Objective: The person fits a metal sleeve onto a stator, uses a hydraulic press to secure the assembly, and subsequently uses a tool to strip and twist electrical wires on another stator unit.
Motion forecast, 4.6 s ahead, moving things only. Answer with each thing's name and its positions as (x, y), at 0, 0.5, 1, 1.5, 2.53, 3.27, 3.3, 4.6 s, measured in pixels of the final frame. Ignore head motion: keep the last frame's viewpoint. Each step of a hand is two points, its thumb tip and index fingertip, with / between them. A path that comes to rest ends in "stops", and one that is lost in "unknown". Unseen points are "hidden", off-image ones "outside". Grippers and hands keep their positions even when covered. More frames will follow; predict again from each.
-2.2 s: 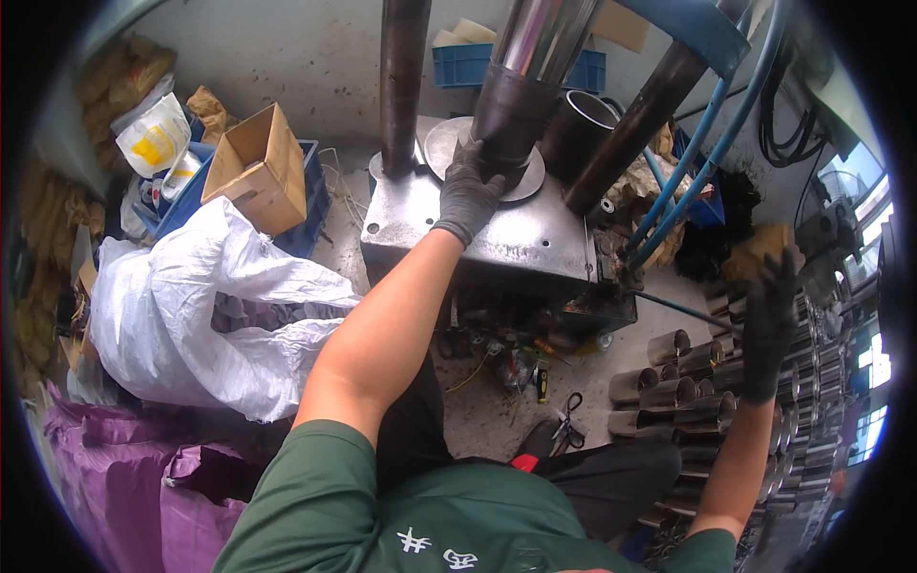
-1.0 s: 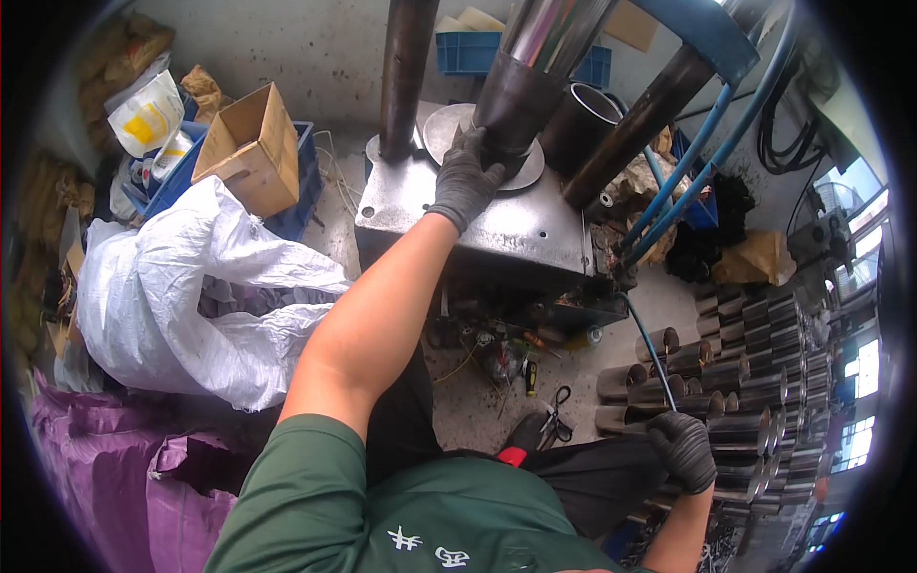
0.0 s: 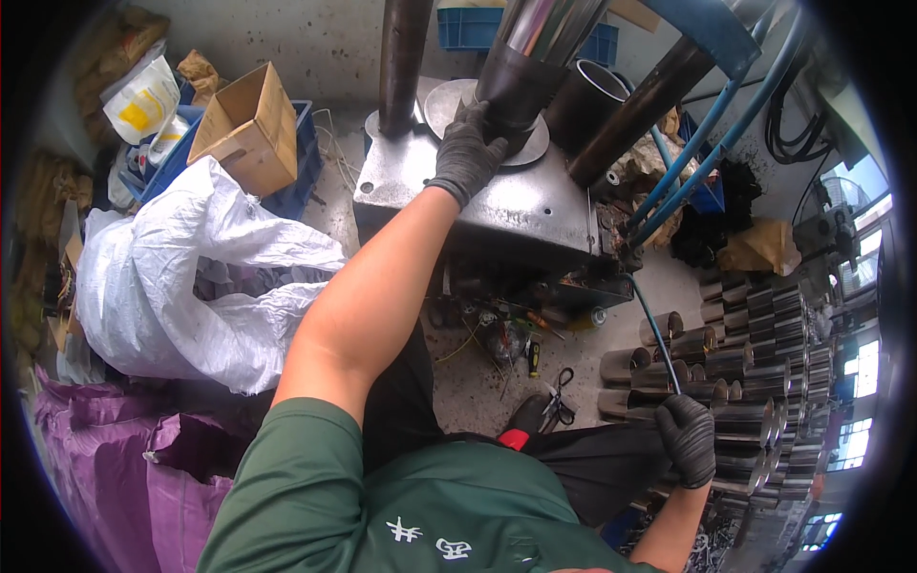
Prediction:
blue press lever with chrome knob: (661, 342) (661, 342) (664, 339) (665, 336) (664, 333) (663, 328) (662, 326) (706, 293)
left hand: (501, 141)/(483, 102) (499, 140)/(482, 101) (502, 141)/(483, 101) (502, 142)/(484, 101) (500, 141)/(483, 102) (497, 141)/(481, 102) (497, 140)/(481, 102) (499, 163)/(494, 145)
right hand: (665, 410)/(666, 410) (662, 413)/(665, 408) (669, 411)/(665, 397) (676, 404)/(670, 389) (680, 402)/(673, 388) (681, 397)/(675, 381) (682, 396)/(676, 380) (777, 273)/(777, 252)

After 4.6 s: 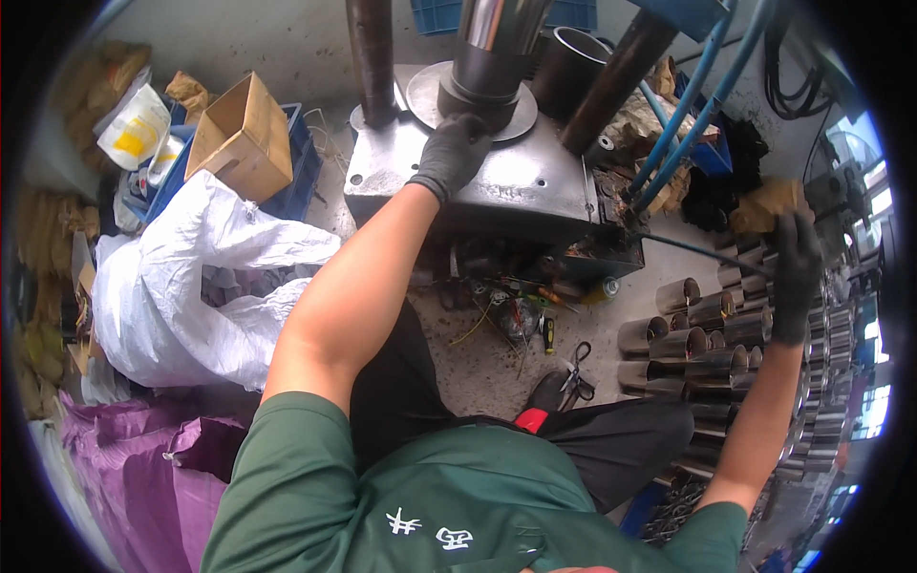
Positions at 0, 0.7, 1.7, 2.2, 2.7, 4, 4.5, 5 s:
blue press lever with chrome knob: (714, 255) (719, 228) (718, 233) (700, 281) (707, 307) stops
shiny steel sleeve: (502, 23) (502, 23) (502, 23) (502, 23) (502, 23) (547, 249) (561, 245) (550, 254)
dark metal cylindrical die: (487, 70) (487, 70) (487, 70) (487, 70) (487, 70) (528, 158) (537, 164) (533, 165)
left hand: (488, 141)/(481, 123) (544, 235)/(556, 211) (439, 130)/(434, 114) (470, 150)/(469, 146) (528, 206)/(525, 180) (510, 121)/(503, 103) (525, 118)/(524, 110) (530, 125)/(528, 118)
right hand: (787, 231)/(785, 207) (779, 160)/(776, 149) (768, 175)/(769, 166) (746, 294)/(751, 281) (652, 133)/(651, 99) (549, 257)/(539, 249) (585, 263)/(574, 249) (574, 279)/(572, 268)

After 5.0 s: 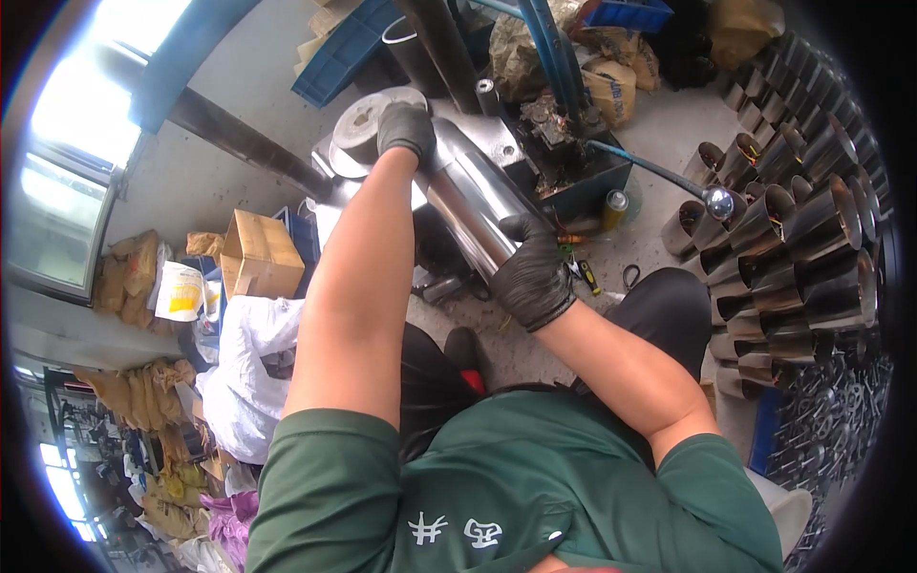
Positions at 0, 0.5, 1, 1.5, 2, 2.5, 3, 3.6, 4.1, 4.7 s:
shiny steel sleeve: (484, 218) (496, 221) (530, 202) (515, 210) (487, 217) (483, 221) (584, 281) (719, 188) (689, 250) (723, 206)
dark metal cylindrical die: (441, 152) (452, 153) (475, 150) (444, 145) (437, 161) (434, 161) (412, 176) (392, 165) (410, 171) (461, 174)
left hand: (421, 122)/(421, 116) (437, 112)/(431, 111) (445, 100)/(437, 109) (396, 114)/(395, 97) (431, 134)/(428, 131) (411, 135)/(408, 130) (388, 119)/(397, 118) (375, 105)/(376, 114) (375, 114)/(370, 122) (396, 114)/(390, 118)
right hand: (494, 231)/(499, 220) (510, 243)/(511, 240) (514, 256)/(517, 236) (567, 229)/(532, 202) (516, 220)/(486, 204) (494, 265)/(496, 234) (554, 270)/(547, 268) (701, 184)/(693, 182) (652, 237)/(646, 229) (669, 198)/(671, 200)

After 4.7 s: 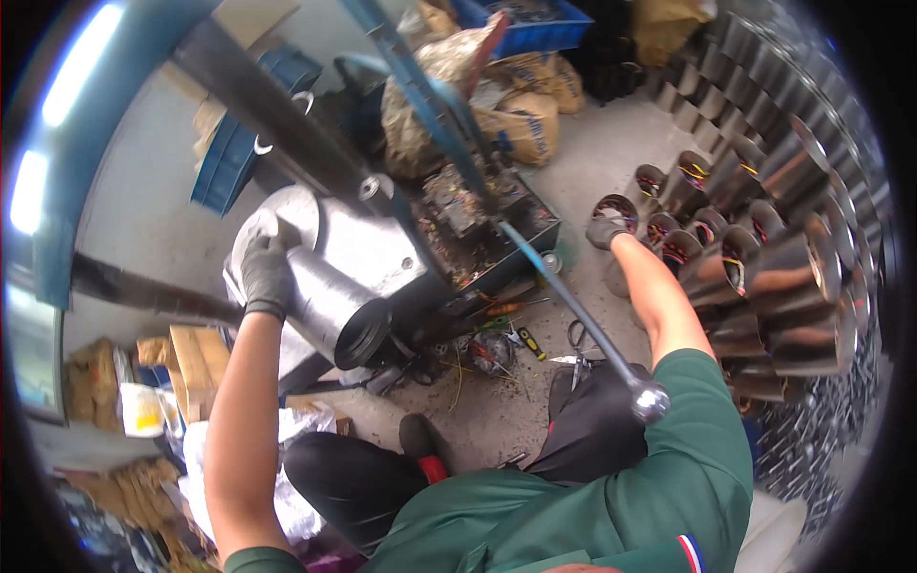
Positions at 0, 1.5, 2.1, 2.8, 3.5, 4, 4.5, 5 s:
shiny steel sleeve: (613, 226) (574, 256) (570, 229) stops
dark metal cylindrical die: (334, 308) (313, 338) (300, 331) (217, 253) (203, 268) (196, 272) (188, 276) (188, 276)
large white plastic bucket: (774, 527) (774, 527) (774, 527) (774, 527) (774, 527) (774, 527) (774, 527) (764, 551)
left hand: (248, 272)/(246, 274) (239, 292)/(239, 281) (266, 324)/(285, 333) (219, 287)/(232, 241) (216, 308)/(223, 298) (203, 326)/(210, 312) (340, 317)/(351, 295) (459, 370)/(460, 365)
right hand: (555, 242)/(558, 242) (539, 274)/(537, 262) (310, 331)/(306, 333) (224, 292)/(219, 293) (161, 230)/(158, 225) (464, 378)/(455, 381) (687, 347)/(690, 298) (738, 529)/(753, 516)

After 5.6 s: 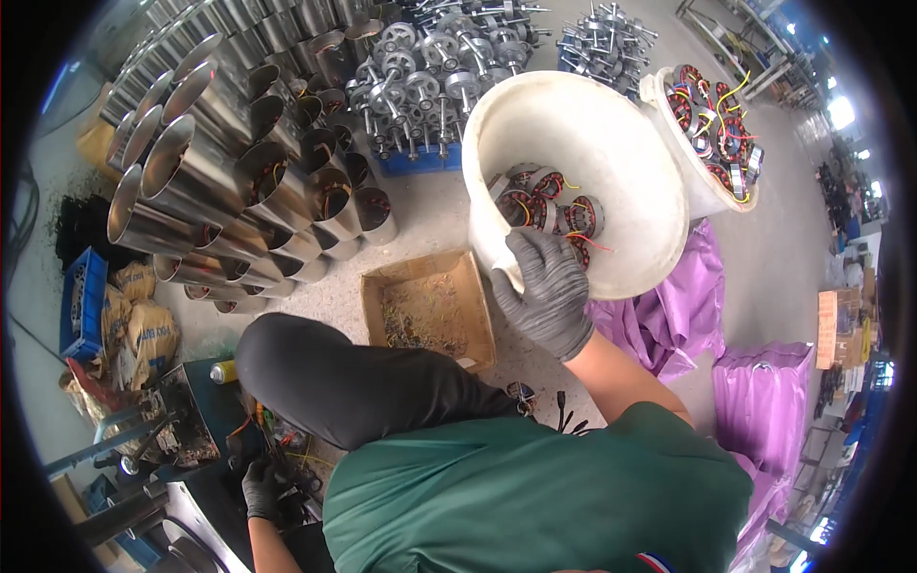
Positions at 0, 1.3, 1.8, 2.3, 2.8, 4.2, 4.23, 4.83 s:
large white plastic bucket: (573, 193) (583, 183) (559, 207) (554, 200) (581, 202) (587, 191) stops
black-handled scissors: (297, 361) (297, 361) (297, 361) (297, 361) (223, 363) (251, 394) (258, 405) (380, 368)
left hand: (276, 468)/(273, 464) (244, 463)/(245, 455) (296, 380)/(295, 374) (274, 369)/(273, 364) (200, 355)/(201, 348) (201, 344)/(198, 335) (203, 341)/(201, 331) (295, 304)/(296, 285)
right hand: (505, 271)/(514, 237) (438, 278)/(436, 276) (469, 228)/(464, 214) (558, 225)/(568, 221) (551, 237)/(562, 231) (420, 320)/(386, 262) (401, 340)/(358, 286) (435, 344)/(406, 278)

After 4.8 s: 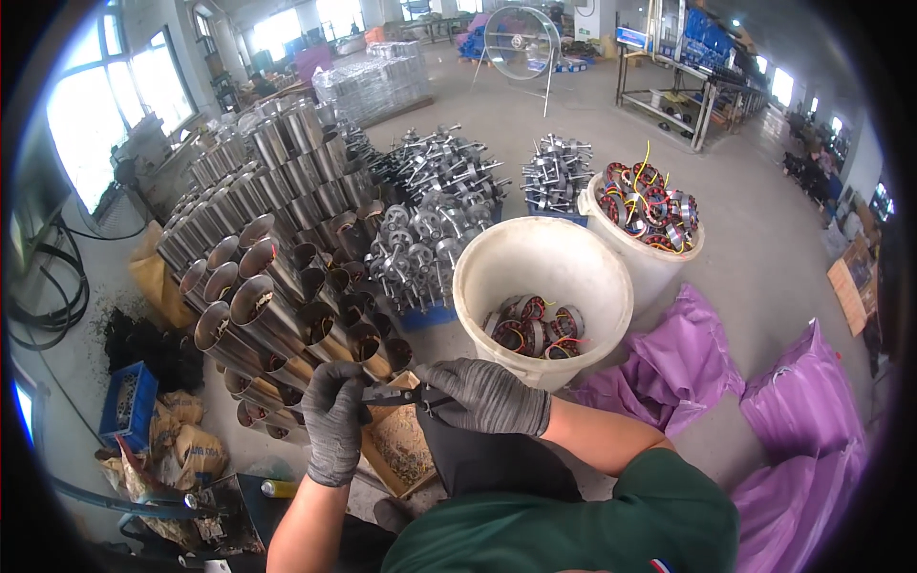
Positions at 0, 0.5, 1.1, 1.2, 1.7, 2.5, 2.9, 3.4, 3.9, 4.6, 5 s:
black-handled scissors: (405, 397) (392, 326) (480, 350) (492, 340) (516, 324) (539, 299) (544, 298) (555, 305) (556, 287) (558, 248) (457, 363)
stator with colored wires: hidden hidden hidden hidden hidden hidden hidden hidden (544, 335) (512, 287) (441, 401)
left hand: (357, 380)/(357, 370) (281, 512)/(284, 507) (320, 522)/(323, 519) (323, 525)/(325, 522) (329, 542)/(331, 538) (343, 567)/(342, 562) (341, 568)/(339, 562) (297, 571)/(293, 565) (361, 422)/(356, 408) (370, 400)/(371, 395) (439, 408)/(425, 383)
right hand: (446, 412)/(420, 365) (411, 352)/(405, 320) (476, 359)/(471, 331) (494, 354)/(490, 328) (510, 331)/(505, 311) (534, 326)/(532, 307) (538, 316)/(537, 308) (563, 310)/(557, 302) (540, 344)/(532, 348) (527, 265)/(520, 252) (446, 373)/(440, 362)

